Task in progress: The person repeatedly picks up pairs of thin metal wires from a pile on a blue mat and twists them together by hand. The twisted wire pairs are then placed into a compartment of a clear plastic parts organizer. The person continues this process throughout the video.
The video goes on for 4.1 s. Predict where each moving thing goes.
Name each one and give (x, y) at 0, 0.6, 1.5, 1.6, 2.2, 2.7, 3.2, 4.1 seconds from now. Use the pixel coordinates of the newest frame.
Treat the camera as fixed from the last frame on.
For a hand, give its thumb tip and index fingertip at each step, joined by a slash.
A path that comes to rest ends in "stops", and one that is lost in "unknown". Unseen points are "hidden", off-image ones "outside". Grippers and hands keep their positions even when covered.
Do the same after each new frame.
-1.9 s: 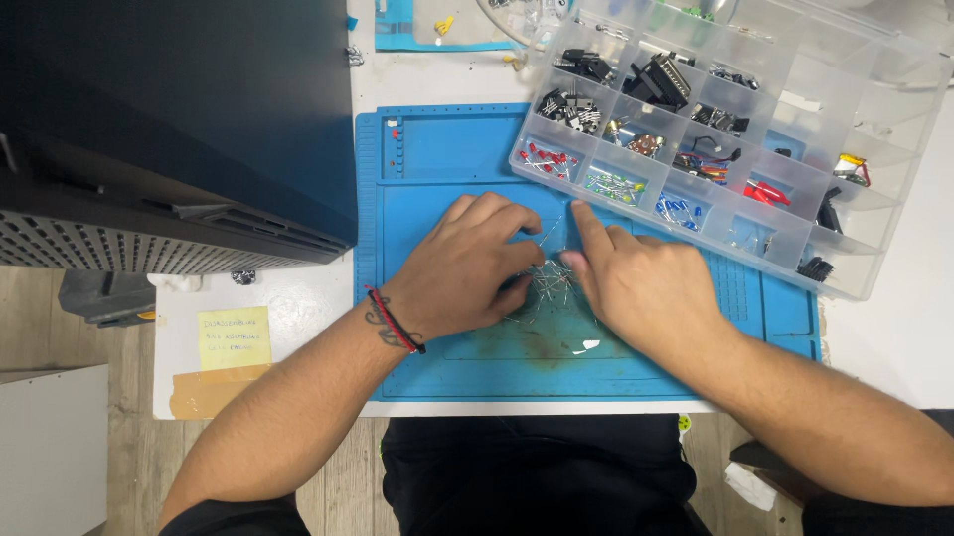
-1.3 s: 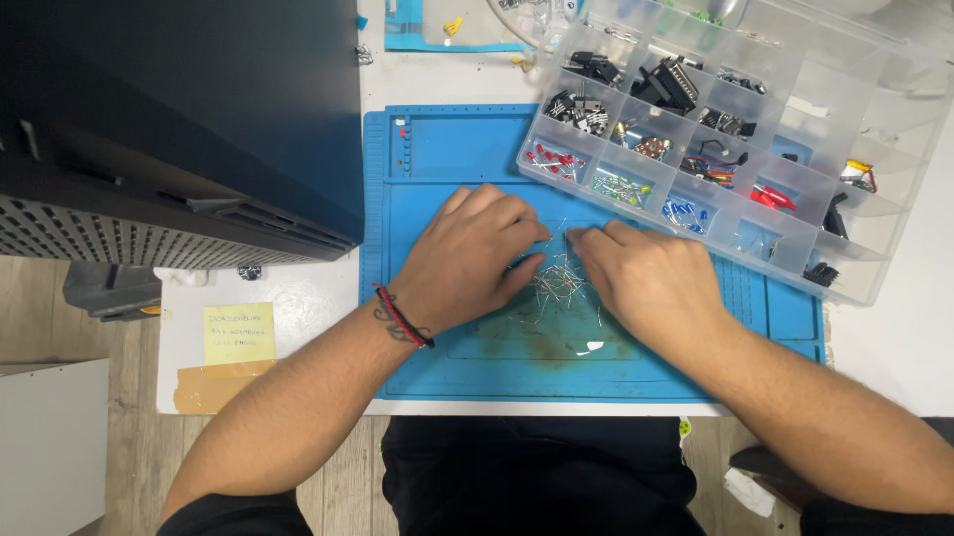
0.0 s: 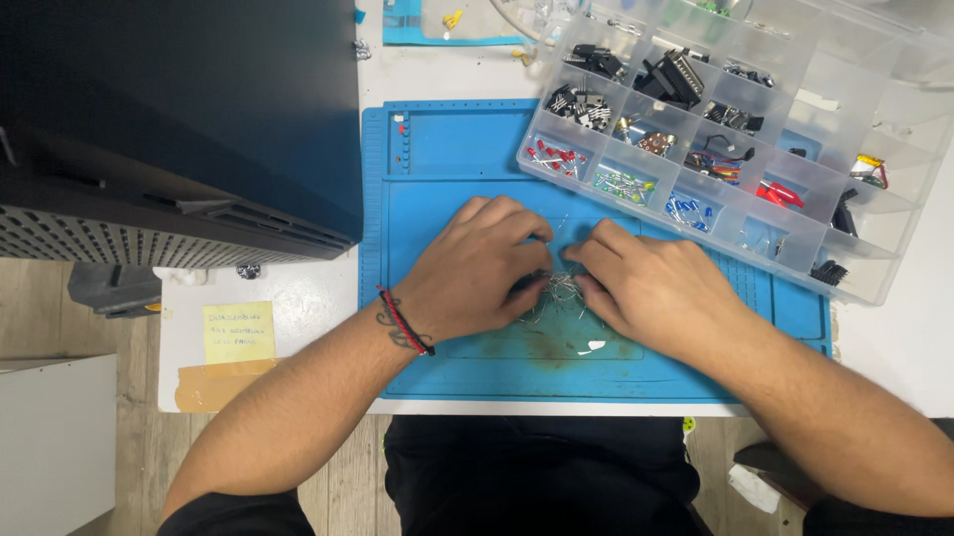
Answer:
thin silver wire piece: hidden (569, 264) (574, 255) (575, 253) (574, 251) (567, 246) (540, 217) (564, 255)
left hand: (538, 282)/(543, 265) (557, 283)/(561, 259) (564, 263)/(577, 259) (566, 261)/(578, 250) (562, 252)/(568, 249) (555, 244)/(566, 240) (535, 221)/(539, 213) (550, 249)/(566, 245)
right hand: (583, 279)/(590, 267) (582, 267)/(586, 262) (590, 254)/(586, 250) (591, 250)/(587, 246) (588, 244)/(581, 251) (578, 242)/(571, 246) (571, 278)/(586, 238) (577, 265)/(573, 262)

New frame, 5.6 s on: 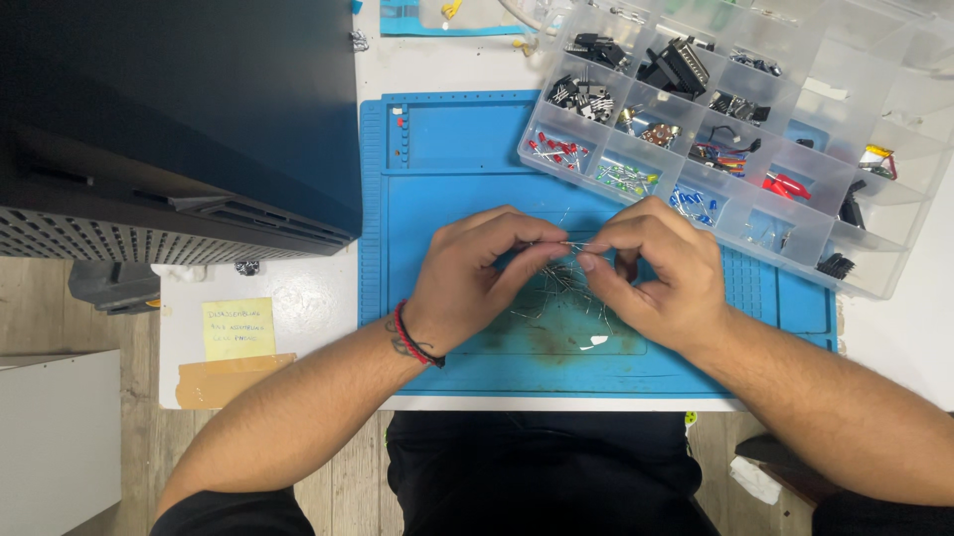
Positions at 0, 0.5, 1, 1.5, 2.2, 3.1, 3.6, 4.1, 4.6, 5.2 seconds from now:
thin silver wire piece: (577, 246) (573, 246) (573, 247) (572, 244) (575, 243) (565, 247) (600, 214) outside hidden hidden
left hand: (556, 247)/(567, 235) (560, 247)/(573, 238) (558, 250)/(577, 241) (559, 247)/(567, 238) (558, 251)/(578, 238) (554, 252)/(560, 247) (541, 234)/(546, 231) (542, 236)/(539, 234) (512, 241)/(535, 226) (532, 251)/(523, 256)
right hand: (582, 249)/(590, 246) (576, 250)/(579, 242) (583, 247)/(582, 241) (581, 242)/(579, 241) (584, 238)/(582, 239) (587, 245)/(585, 245) (648, 212)/(641, 214) outside (772, 81)/(780, 37) (586, 270)/(562, 226)

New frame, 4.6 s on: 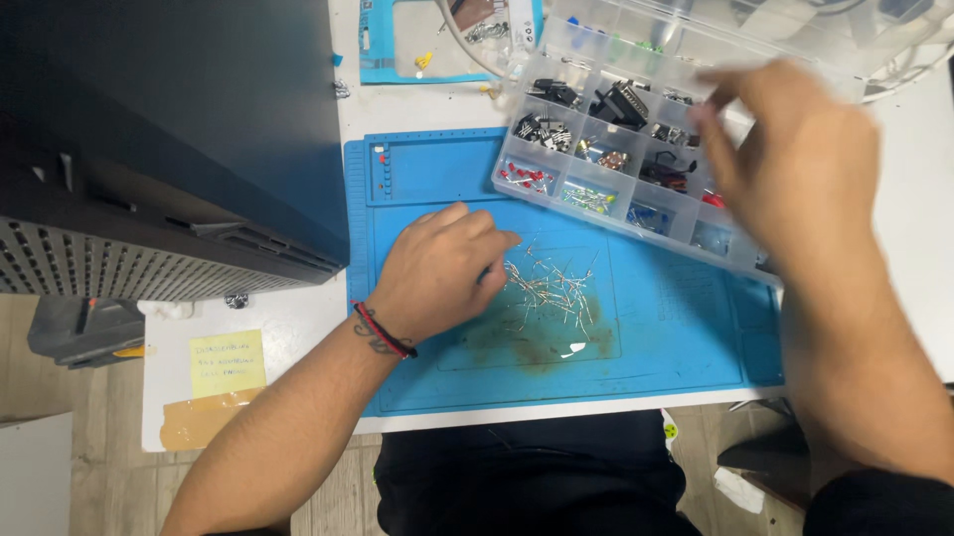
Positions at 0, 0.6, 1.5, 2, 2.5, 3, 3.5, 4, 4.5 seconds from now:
thin silver wire piece: hidden hidden (541, 264) (541, 259) (552, 256) (550, 262) (551, 258) (551, 266) (520, 239)
left hand: (492, 262)/(511, 247) (510, 270)/(502, 275) (528, 270)/(535, 263) (527, 266)/(535, 256) (539, 280)/(539, 248) (540, 270)/(550, 259) (538, 264)/(540, 260) (543, 267)/(549, 264) (513, 241)/(515, 236)
right hand: (695, 117)/(697, 84) (559, 284)/(535, 246) (553, 265)/(547, 264) (556, 255)/(546, 253) (564, 247)/(556, 249) (557, 254)/(554, 257) (562, 248)/(565, 252) (557, 253)/(568, 269) (551, 270)/(545, 223)

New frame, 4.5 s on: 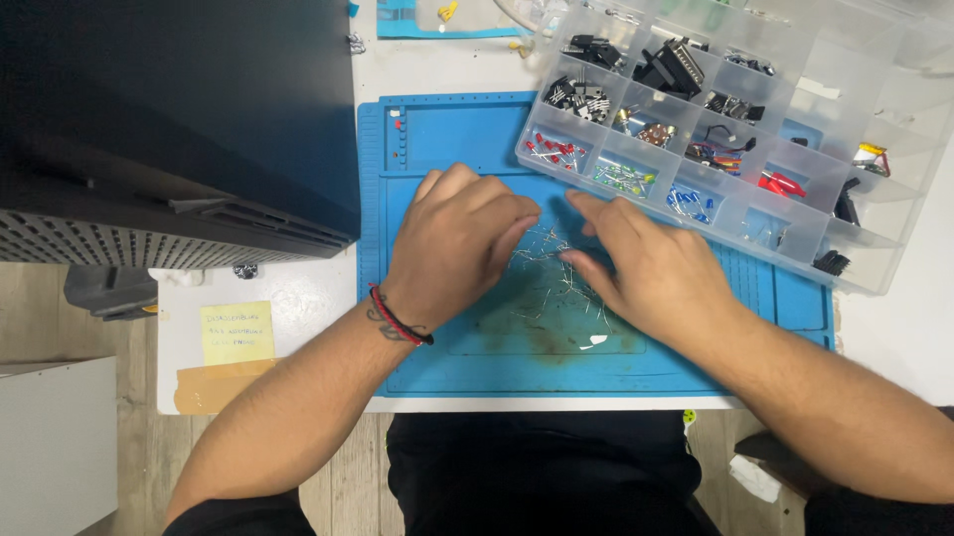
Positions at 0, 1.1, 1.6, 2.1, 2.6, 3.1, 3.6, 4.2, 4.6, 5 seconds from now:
thin silver wire piece: (541, 220) (556, 235) (562, 240) (566, 232) (567, 237) (566, 240) (570, 225) (572, 243) (569, 253) (570, 239)
left hand: (534, 222)/(536, 217) (543, 237)/(548, 229) (546, 244)/(563, 236) (532, 230)/(541, 223) (546, 236)/(557, 230) (549, 242)/(557, 233) (545, 232)/(545, 215) (559, 252)/(567, 231) (559, 253)/(564, 245) (556, 241)/(564, 236)
right hand: (575, 255)/(571, 202) (574, 246)/(572, 239) (577, 239)/(575, 219) (583, 238)/(582, 205) (583, 241)/(585, 208) (577, 247)/(576, 229) (589, 231)/(588, 229) (583, 239)/(579, 241) (578, 252)/(576, 257) (584, 241)/(576, 243)

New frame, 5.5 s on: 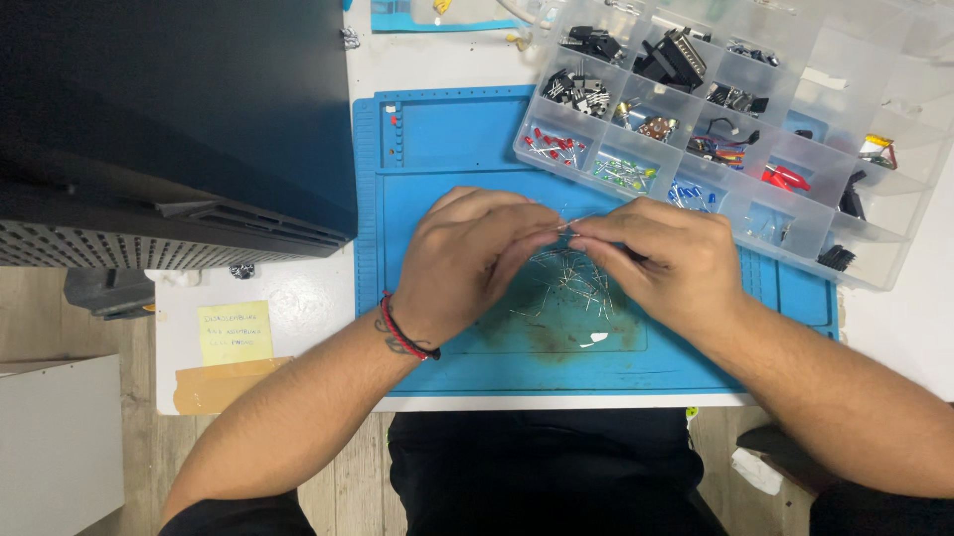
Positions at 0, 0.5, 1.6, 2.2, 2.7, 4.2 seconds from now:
thin silver wire piece: (568, 226) (575, 243) (592, 209) (778, 71) hidden hidden
thin silver wire piece: hidden hidden (566, 221) (564, 241) (568, 250) (566, 222)
left hand: (547, 235)/(558, 214) (559, 250)/(572, 241) (544, 226)/(547, 222) (550, 250)/(544, 249) (557, 255)/(547, 256) (548, 230)/(553, 223)
right hand: (581, 231)/(570, 230) (581, 240)/(582, 232) (610, 208)/(616, 209) (778, 69)/(794, 73) outside (586, 224)/(586, 226)

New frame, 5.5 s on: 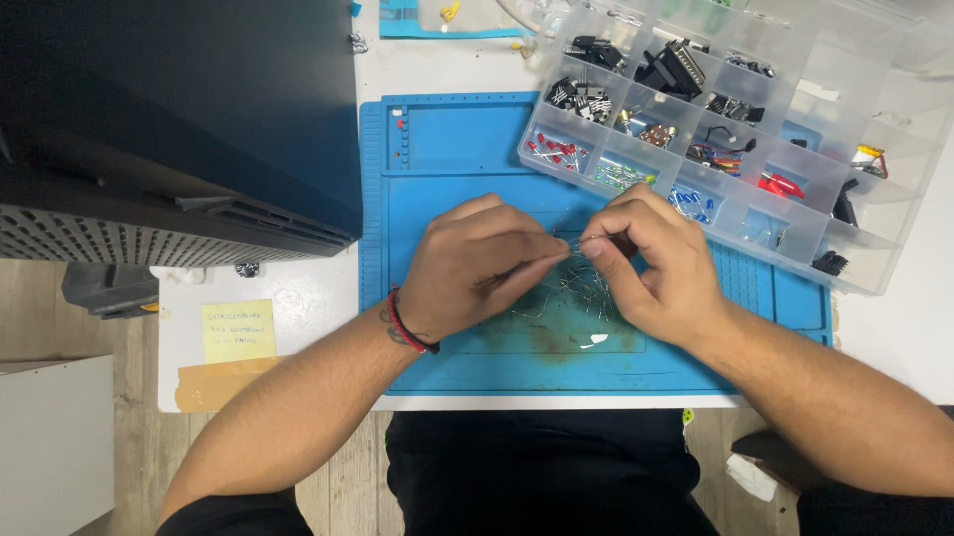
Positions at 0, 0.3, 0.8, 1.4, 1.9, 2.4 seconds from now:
thin silver wire piece: (581, 241) (583, 241) (576, 241) (571, 242) (567, 234) (564, 229)
left hand: (563, 252)/(568, 251) (564, 249)/(571, 240) (566, 250)/(572, 237) (563, 246)/(569, 243) (555, 239)/(549, 233) (545, 228)/(542, 222)

